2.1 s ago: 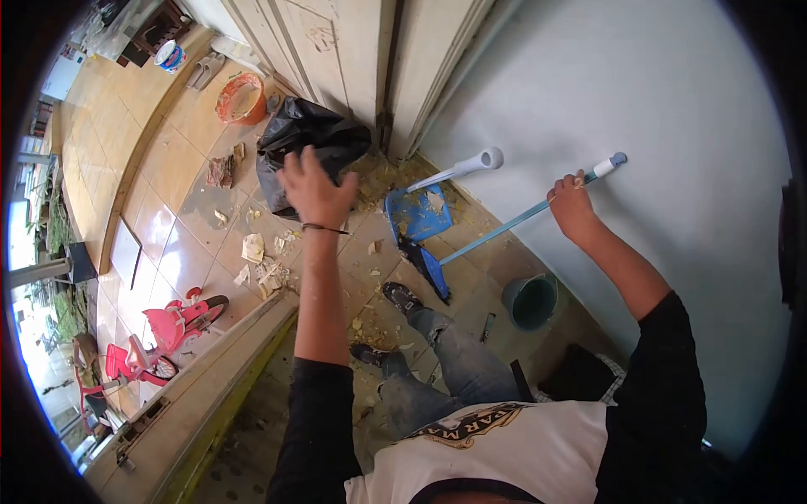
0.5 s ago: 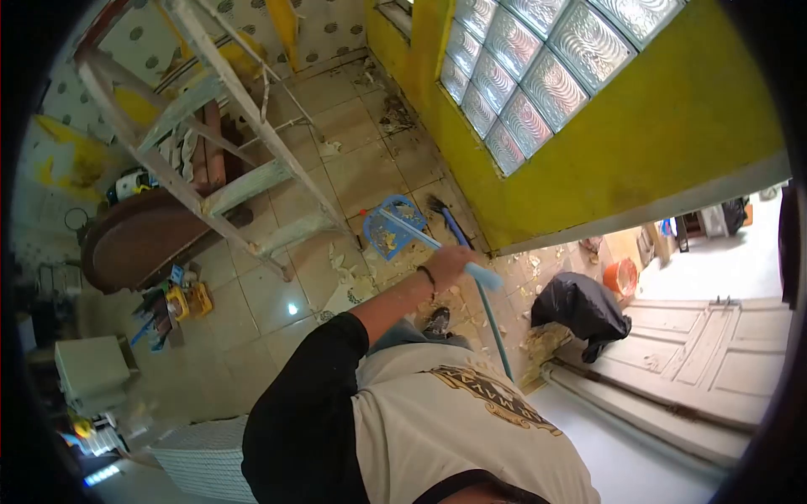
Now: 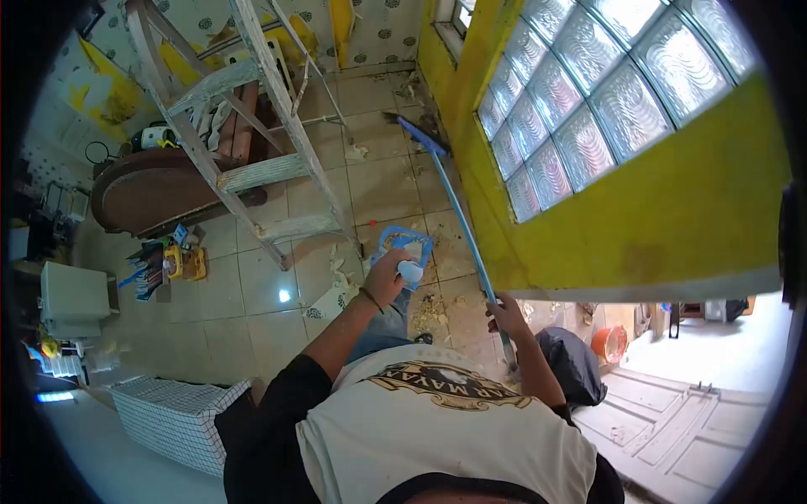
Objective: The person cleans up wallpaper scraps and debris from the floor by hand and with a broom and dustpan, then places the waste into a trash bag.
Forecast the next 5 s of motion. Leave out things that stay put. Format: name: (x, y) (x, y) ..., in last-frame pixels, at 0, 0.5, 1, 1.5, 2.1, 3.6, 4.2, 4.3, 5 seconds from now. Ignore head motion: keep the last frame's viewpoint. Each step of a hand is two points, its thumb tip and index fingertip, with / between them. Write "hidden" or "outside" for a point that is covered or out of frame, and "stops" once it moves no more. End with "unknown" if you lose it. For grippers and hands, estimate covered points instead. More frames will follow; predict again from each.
blue broom with black bristles: (454, 202) (419, 150) (407, 52) (421, 63) (428, 92) (431, 104) (426, 95) (428, 101) (425, 75)
blue long-handled dustpan: (405, 251) (381, 163) (366, 90) (371, 84) (367, 84) (375, 83) (371, 94) (375, 91) (388, 45)
left hand: (405, 271)/(408, 262) (372, 187)/(372, 176) (360, 126)/(354, 117) (361, 102)/(357, 99) (360, 105)/(355, 100) (356, 105)/(352, 100) (348, 115)/(343, 112) (350, 111)/(346, 108) (363, 49)/(359, 50)
right hand: (490, 306)/(489, 306) (481, 228)/(485, 242) (441, 80)/(440, 78) (468, 88)/(468, 91) (468, 121)/(470, 129) (472, 142)/(478, 152) (467, 134)/(474, 148) (462, 131)/(469, 145) (460, 119)/(464, 133)

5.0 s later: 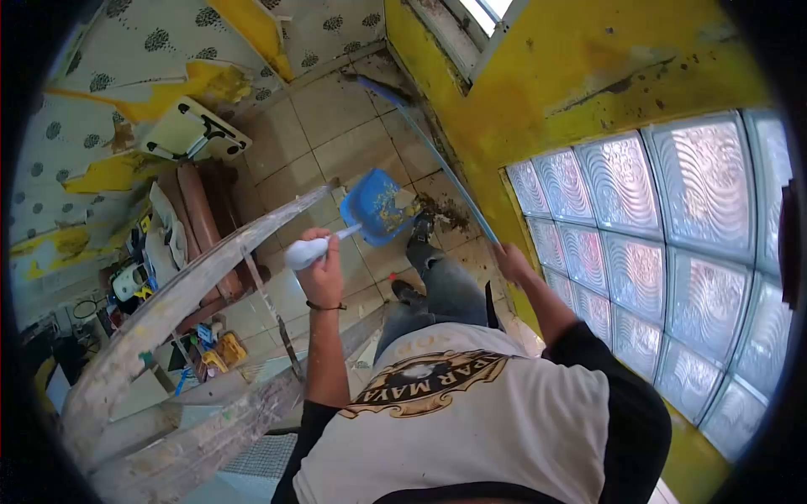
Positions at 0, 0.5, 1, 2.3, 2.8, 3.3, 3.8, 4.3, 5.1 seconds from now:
blue broom with black bristles: (429, 145) (469, 230) (362, 62) (401, 85) (385, 66) (388, 42) (424, 124) (385, 63) (401, 67)
blue long-handled dustpan: (376, 209) (347, 103) (275, 77) (262, 77) (273, 57) (276, 68) (285, 65) (296, 47) (342, 49)
left hand: (335, 236)/(328, 237) (285, 105)/(280, 110) (228, 78)/(224, 87) (218, 91)/(213, 93) (227, 76)/(223, 77) (230, 72)/(226, 73) (245, 65)/(240, 69) (252, 36)/(248, 40) (298, 32)/(297, 30)
right hand: (495, 242)/(500, 254) (528, 347)/(531, 361) (425, 103)/(437, 111) (485, 147)/(499, 168) (446, 117)/(451, 131) (439, 96)/(448, 116) (477, 206)/(483, 232) (424, 123)/(432, 139) (478, 176)/(478, 202)

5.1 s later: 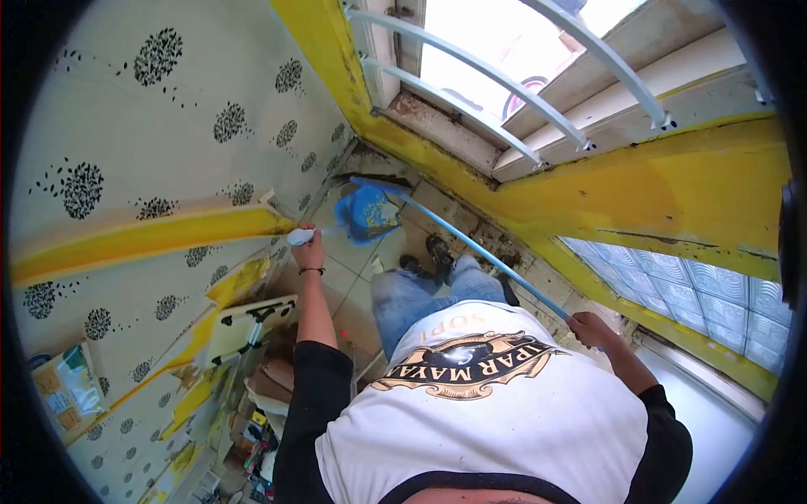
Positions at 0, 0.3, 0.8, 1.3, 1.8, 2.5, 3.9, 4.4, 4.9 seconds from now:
blue broom with black bristles: (451, 228) (439, 208) (437, 222) (446, 243) (473, 278) (485, 327) (500, 321) (528, 358) (493, 275)
left hand: (316, 230)/(312, 226) (316, 238)/(304, 238) (425, 162)/(431, 179) (437, 168)/(432, 185) (449, 193)/(447, 204) (479, 241)/(472, 255) (496, 252)/(493, 264) (510, 260)/(512, 276) (421, 209)/(433, 235)
right hand: (572, 317)/(577, 332) (594, 301)/(607, 301) outside outside outside unknown

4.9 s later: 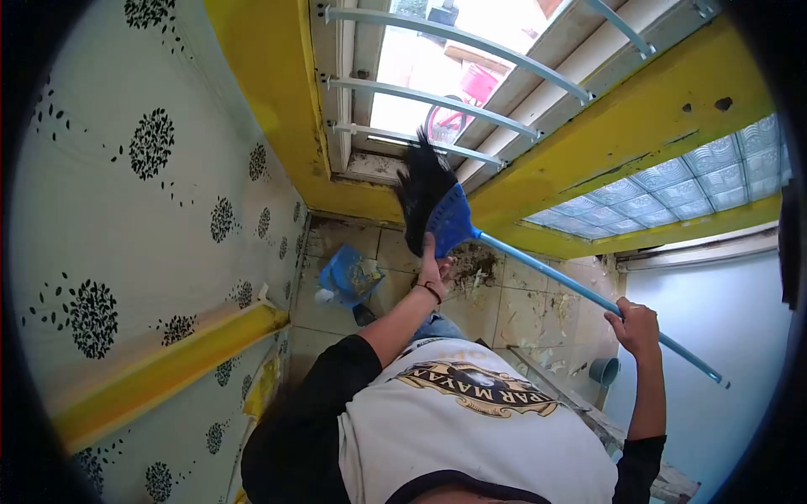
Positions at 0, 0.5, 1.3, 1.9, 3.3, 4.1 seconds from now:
blue broom with black bristles: (517, 253) (509, 243) (487, 231) (517, 262) (513, 272) hidden
left hand: (433, 235)/(449, 252) (407, 185)/(394, 180) (397, 284)/(394, 277) (376, 338)/(370, 336) unknown
right hand: (609, 315)/(623, 315) (590, 294)/(601, 290) (539, 261)/(542, 265) (563, 298)/(567, 305) (545, 301)/(551, 306) unknown

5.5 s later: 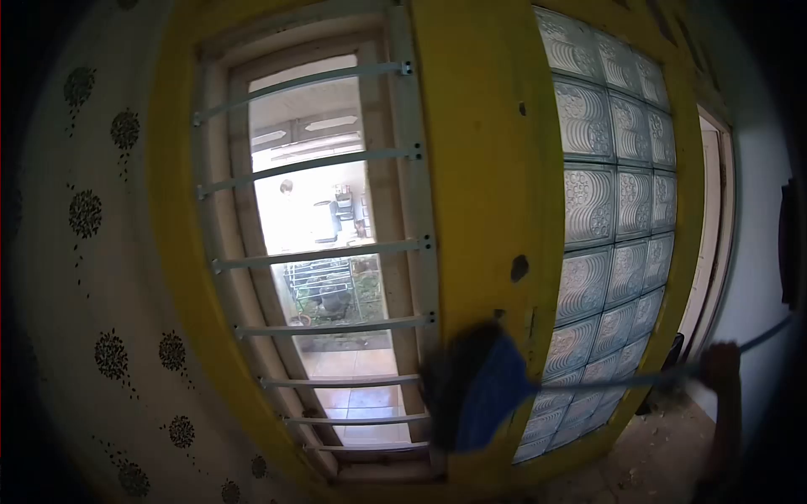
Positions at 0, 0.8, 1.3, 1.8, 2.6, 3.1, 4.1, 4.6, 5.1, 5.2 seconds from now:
blue broom with black bristles: (561, 387) (527, 229) (493, 241) (371, 215) outside outside outside outside outside outside
right hand: (701, 361)/(711, 354) (619, 406)/(616, 426) (514, 425)/(498, 459) (388, 317)/(376, 356) outside outside outside outside outside outside

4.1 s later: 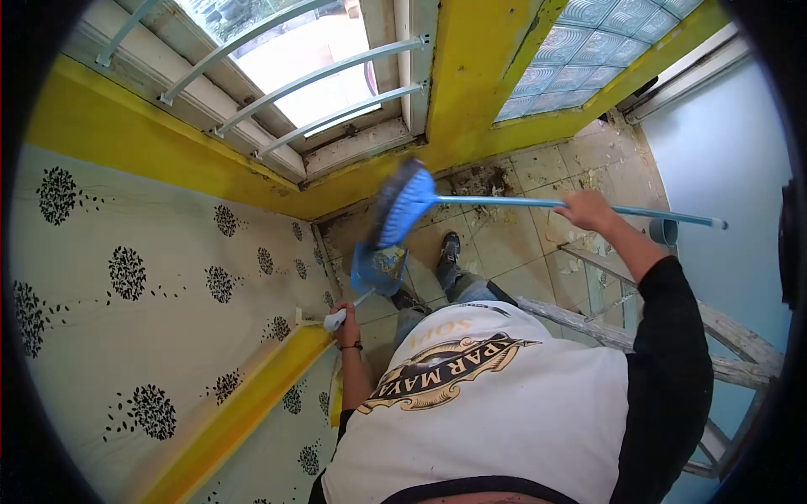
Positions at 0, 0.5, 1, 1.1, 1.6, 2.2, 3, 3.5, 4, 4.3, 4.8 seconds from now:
blue broom with black bristles: (485, 200) (479, 175) (493, 210) (447, 215) (531, 185) (558, 183) (584, 145) (614, 139) (477, 175) (452, 181) (522, 159)
blue long-handled dustpan: (377, 270) (374, 276) (371, 271) (371, 273) (372, 287) (376, 262) (418, 232) (405, 220) (392, 246) (381, 276) (423, 267)
left hand: (349, 303)/(345, 303) (346, 309)/(342, 308) (342, 313)/(339, 313) (343, 317)/(340, 317) (341, 319)/(339, 318) (367, 283)/(363, 284) (402, 231)/(398, 229) (395, 229)/(391, 225) (375, 252)/(372, 250) (384, 288)/(380, 290) (443, 277)/(440, 280)
right hand: (556, 210)/(569, 208) (537, 200)/(551, 206) (541, 225)/(555, 226) (504, 226)/(518, 224) (553, 202)/(567, 205) (589, 195)/(597, 199) (630, 161)/(638, 165) (631, 156)/(639, 161) (519, 183)/(523, 186) (532, 176)/(532, 176) (600, 133)/(602, 132)

